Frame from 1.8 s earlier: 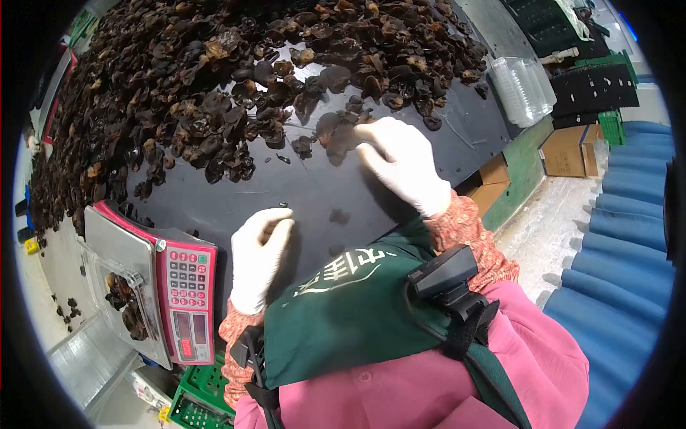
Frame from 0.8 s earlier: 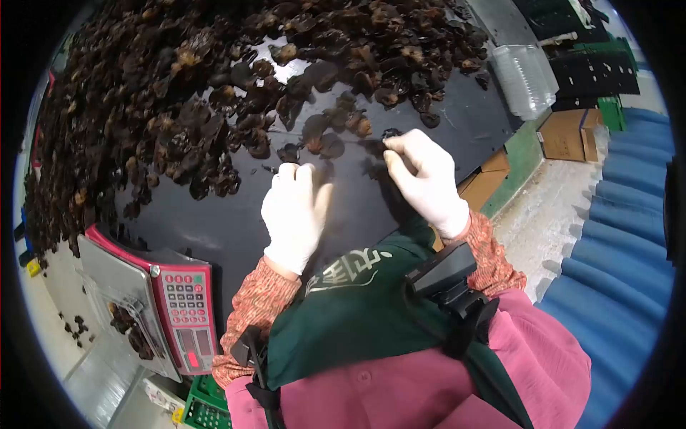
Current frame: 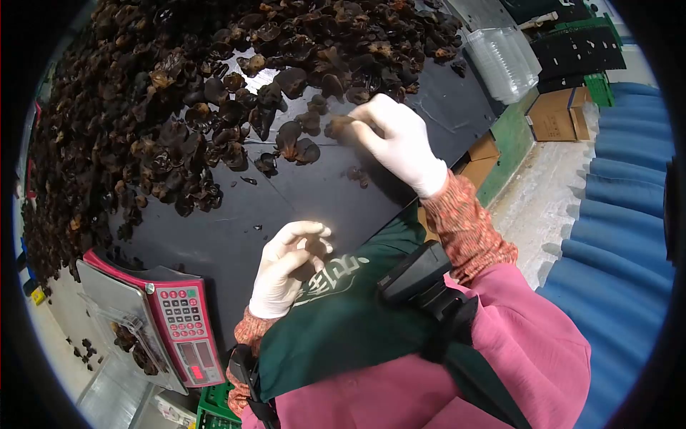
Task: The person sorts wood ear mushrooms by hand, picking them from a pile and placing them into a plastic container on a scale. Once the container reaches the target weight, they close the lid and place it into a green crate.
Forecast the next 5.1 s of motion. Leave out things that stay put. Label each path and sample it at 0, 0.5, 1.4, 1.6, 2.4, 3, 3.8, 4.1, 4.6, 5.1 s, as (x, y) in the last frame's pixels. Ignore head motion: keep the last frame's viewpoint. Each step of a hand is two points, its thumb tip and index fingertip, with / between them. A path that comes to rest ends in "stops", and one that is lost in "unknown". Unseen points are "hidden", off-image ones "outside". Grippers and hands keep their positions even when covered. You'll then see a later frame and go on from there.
handful of wood ear mushrooms: (305, 257) (308, 254) (242, 280) (243, 284) (265, 284) (249, 289) (253, 296) (248, 296) (237, 297) (228, 287)
left hand: (305, 250)/(318, 227) (291, 226)/(315, 229) (213, 259)/(230, 251) (215, 266)/(231, 257) (241, 259)/(263, 254) (230, 269)/(243, 249) (232, 275)/(249, 271) (227, 275)/(245, 264) (216, 279)/(235, 261) (200, 269)/(221, 237)
right hand: (356, 127)/(355, 123) (378, 144)/(383, 133) (287, 169)/(281, 143) (334, 185)/(329, 180) (247, 174)/(227, 173) (314, 200)/(309, 195) (239, 208)/(233, 196) (213, 195)/(208, 186) (198, 175)/(192, 167) (214, 226)/(217, 226)

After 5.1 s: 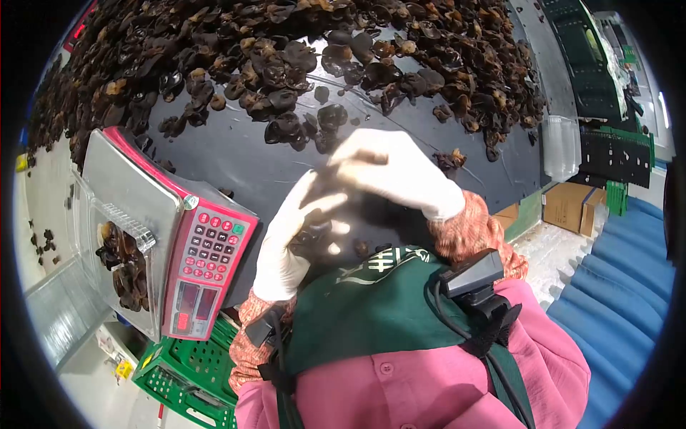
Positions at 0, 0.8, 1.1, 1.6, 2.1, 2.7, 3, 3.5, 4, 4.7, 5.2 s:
handful of wood ear mushrooms: (313, 238) (307, 246) (303, 242) (301, 234) (330, 257) (361, 280) (358, 278) (368, 281) (377, 281) (377, 277) (278, 292)
left hand: (297, 205)/(321, 183) (281, 215)/(312, 194) (277, 222)/(296, 196) (294, 224)/(296, 186) (345, 264)/(349, 229) (357, 308)/(376, 276) (353, 309)/(378, 272) (350, 310)/(377, 277) (352, 308)/(375, 276) (362, 303)/(389, 258) (279, 297)/(303, 258)
right hand: (346, 168)/(338, 169) (314, 229)/(306, 213) (285, 199)/(265, 175) (306, 210)/(294, 196) (345, 231)/(333, 224) (369, 282)/(359, 278) (364, 271)/(365, 261) (368, 278)/(364, 275) (371, 277)/(365, 273) (382, 238)/(382, 233) (401, 210)/(404, 209)

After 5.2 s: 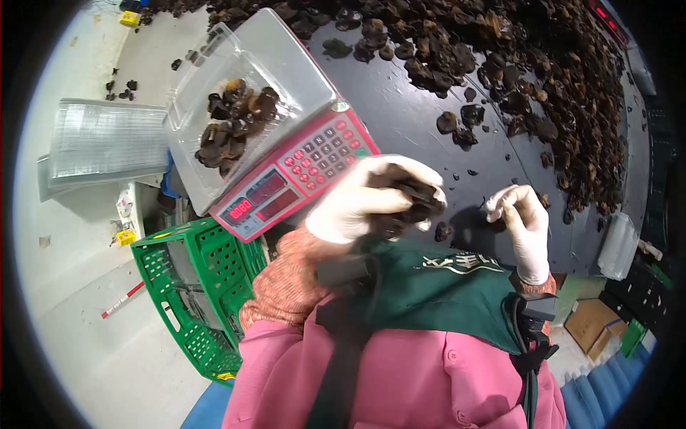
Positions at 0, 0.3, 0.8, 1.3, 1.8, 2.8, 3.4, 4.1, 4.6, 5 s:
handful of wood ear mushrooms: (401, 201) (199, 129) hidden hidden hidden hidden hidden hidden hidden hidden
handful of wood ear mushrooms: hidden hidden hidden hidden hidden hidden (441, 151) (480, 210) (452, 198) (447, 193)
small clump of wood ear mushroom scraps: (529, 205) (529, 205) (529, 205) (529, 205) (549, 267) hidden hidden hidden hidden hidden
left hand: (409, 200)/(434, 187) (193, 115)/(184, 93) (290, 114)/(294, 99) (428, 191)/(439, 181) (446, 187)/(457, 177) (478, 126)/(487, 99) (434, 116)/(451, 111) (485, 171)/(503, 184) (455, 156)/(472, 169) (448, 157)/(465, 170)
right hand: (502, 205)/(504, 205) (525, 211)/(526, 214) (544, 258)/(546, 250) (444, 245)/(435, 231) (546, 259)/(552, 254) (494, 177)/(504, 156) (463, 197)/(474, 170) (587, 245)/(600, 237) (537, 136)/(549, 112) (543, 191)/(558, 166)

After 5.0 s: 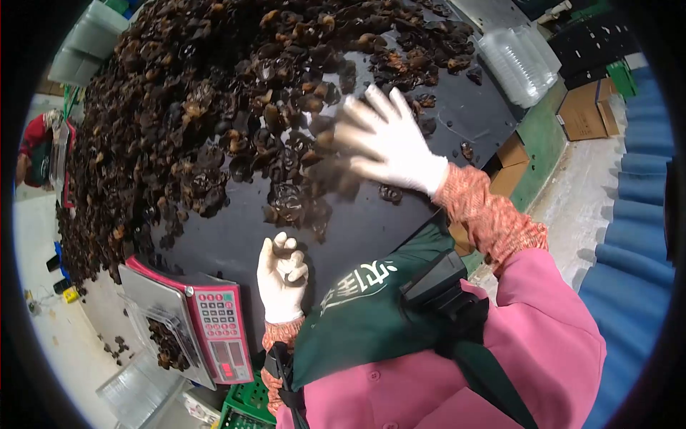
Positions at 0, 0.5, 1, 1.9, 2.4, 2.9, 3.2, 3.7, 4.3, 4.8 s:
handful of wood ear mushrooms: (287, 264) (286, 289) (292, 288) (295, 291) (297, 295) (300, 293) (301, 292) (299, 295) (301, 296) (296, 294)
left hand: (264, 241)/(280, 236) (260, 266)/(276, 261) (259, 274)/(284, 254) (264, 266)/(293, 250) (272, 273)/(295, 258) (275, 270)/(295, 260) (272, 270)/(299, 258) (279, 271)/(305, 262) (282, 273)/(306, 264) (266, 273)/(298, 258)
right hand: (357, 160)/(341, 127) (325, 176)/(303, 153) (281, 200)/(288, 188) (297, 237)/(284, 218) (290, 181)/(291, 174) (285, 215)/(283, 201) (288, 256)/(282, 243) (308, 204)/(311, 194) (338, 233)/(335, 220) (322, 244)/(319, 236)

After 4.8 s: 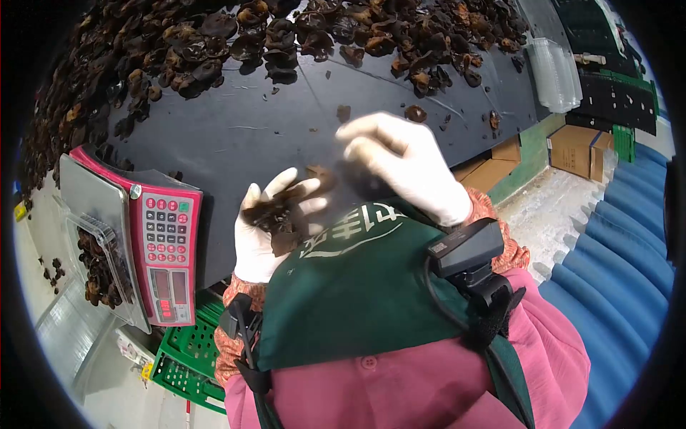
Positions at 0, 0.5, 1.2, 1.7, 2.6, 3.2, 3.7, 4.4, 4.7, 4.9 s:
handful of wood ear mushrooms: (281, 217) (266, 211) (293, 216) (249, 221) (219, 198) (124, 272) (98, 321) (114, 320) (91, 281) (99, 238)
left hand: (247, 181)/(294, 169) (225, 192)/(267, 166) (262, 180)/(298, 175) (226, 189)/(252, 175) (177, 174)/(208, 148) (68, 294)/(66, 267) (74, 348)/(64, 326) (87, 353)/(77, 335) (65, 319)/(57, 307) (96, 264)/(70, 250)
right hand: (353, 149)/(345, 141) (327, 172)/(325, 150) (464, 132)/(464, 137) (304, 177)/(295, 127) (425, 125)/(429, 114) (389, 148)/(378, 120) (271, 141)/(236, 138) (74, 280)/(73, 279) (107, 210)/(100, 208) (374, 171)/(377, 169)

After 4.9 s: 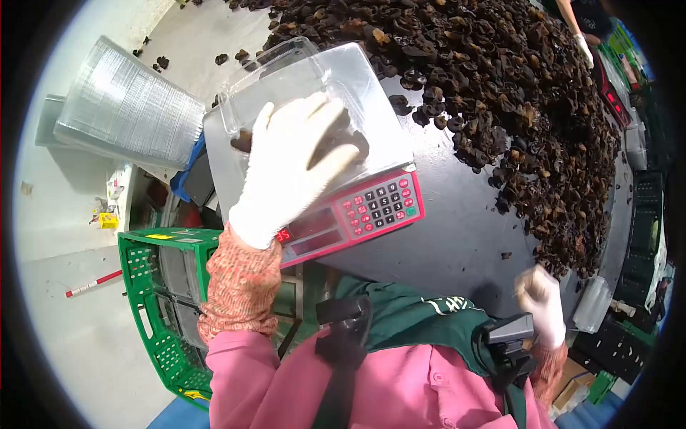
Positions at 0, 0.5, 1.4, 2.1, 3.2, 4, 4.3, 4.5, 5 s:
clear plastic clamshell container: (305, 131) (305, 131) (305, 131) (299, 142) (244, 195) (208, 340) hidden hidden hidden
handful of wood ear mushrooms: (311, 129) (302, 140) (302, 140) (308, 141) (259, 165) hidden hidden hidden hidden
clear plastic clamshell container: hidden hidden hidden hidden hidden hidden (74, 125) (98, 97) (179, 110)
left hand: (342, 153)/(339, 108) (182, 161)/(186, 141) (238, 148)/(233, 140) (260, 210)/(282, 222) (194, 280)/(210, 231) (190, 334)/(177, 336) unknown
right hand: (520, 293)/(525, 293) (531, 342)/(532, 338) (549, 278)/(554, 255) (346, 27)/(336, 33) (331, 188)/(326, 165) (443, 205)/(425, 193) (496, 203)/(482, 192) (524, 226)/(512, 211) (538, 269)/(532, 258)

